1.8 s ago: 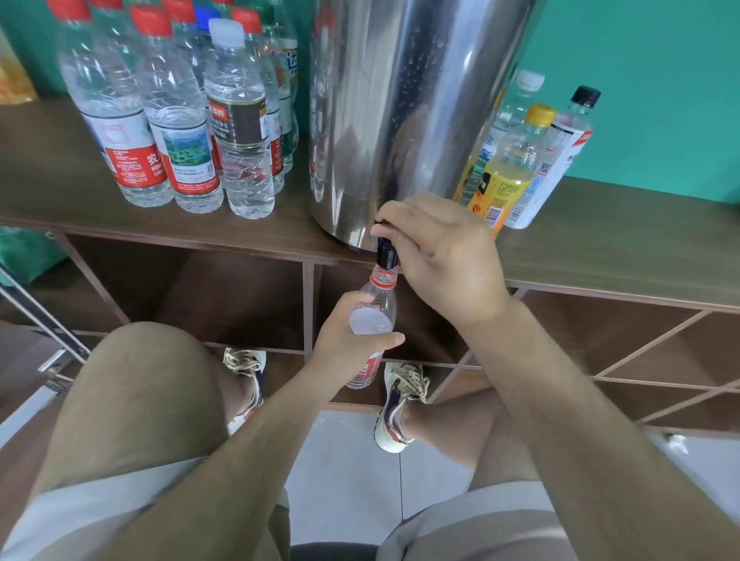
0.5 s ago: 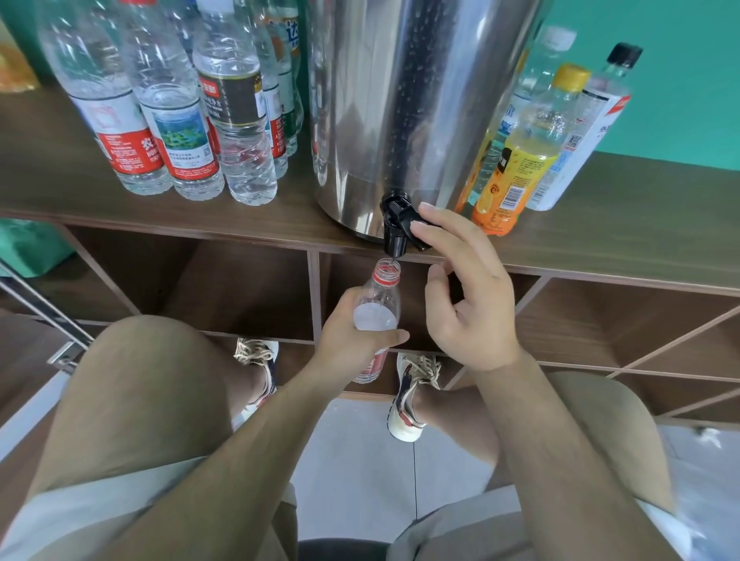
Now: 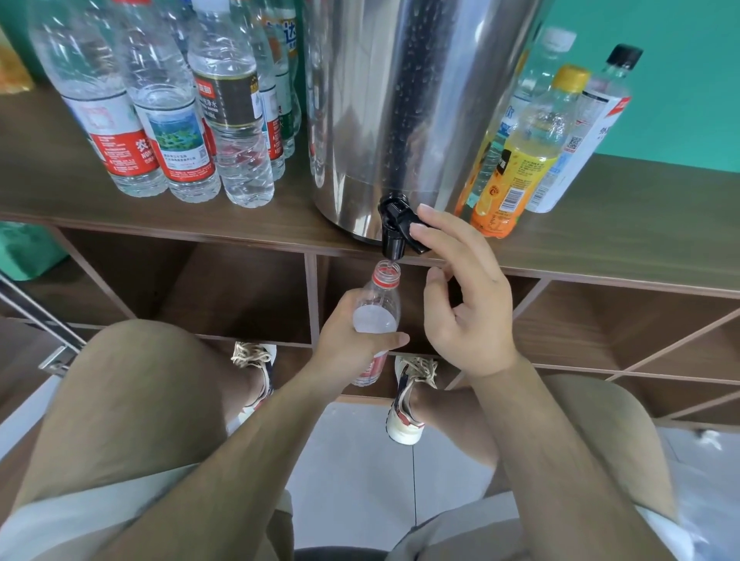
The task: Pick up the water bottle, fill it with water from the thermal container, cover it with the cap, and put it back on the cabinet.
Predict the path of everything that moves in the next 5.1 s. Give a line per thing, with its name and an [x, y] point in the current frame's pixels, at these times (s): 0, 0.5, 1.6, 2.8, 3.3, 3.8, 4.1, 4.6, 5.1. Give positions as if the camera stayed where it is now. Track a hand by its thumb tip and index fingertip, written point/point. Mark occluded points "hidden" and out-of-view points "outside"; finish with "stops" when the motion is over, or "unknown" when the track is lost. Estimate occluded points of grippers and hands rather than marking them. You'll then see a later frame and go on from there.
right hand: [446, 276]/[419, 227] [436, 281]/[418, 230] [432, 278]/[421, 230] [430, 281]/[422, 231] [433, 286]/[420, 231] [440, 294]/[421, 230] [439, 294]/[421, 230] [438, 291]/[422, 230] [432, 285]/[422, 231]

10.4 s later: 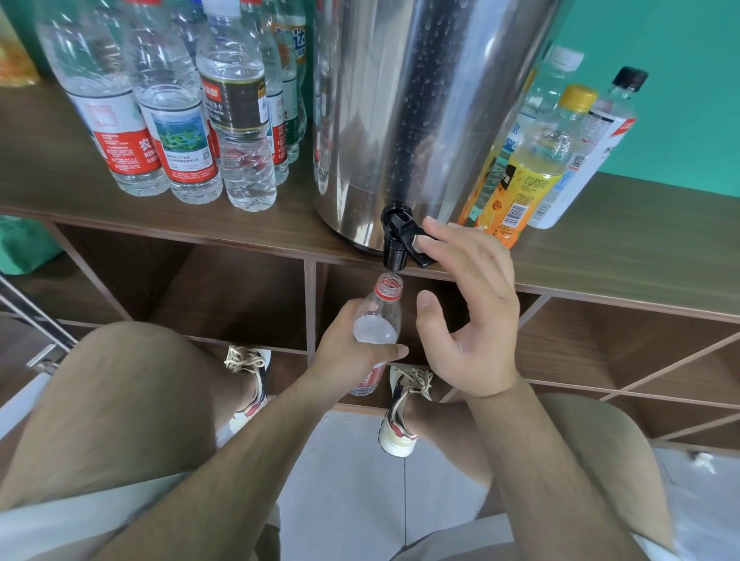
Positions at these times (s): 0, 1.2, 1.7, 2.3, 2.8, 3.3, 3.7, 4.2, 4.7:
right hand: [430, 283]/[424, 243] [433, 290]/[424, 242] [433, 295]/[424, 243] stops

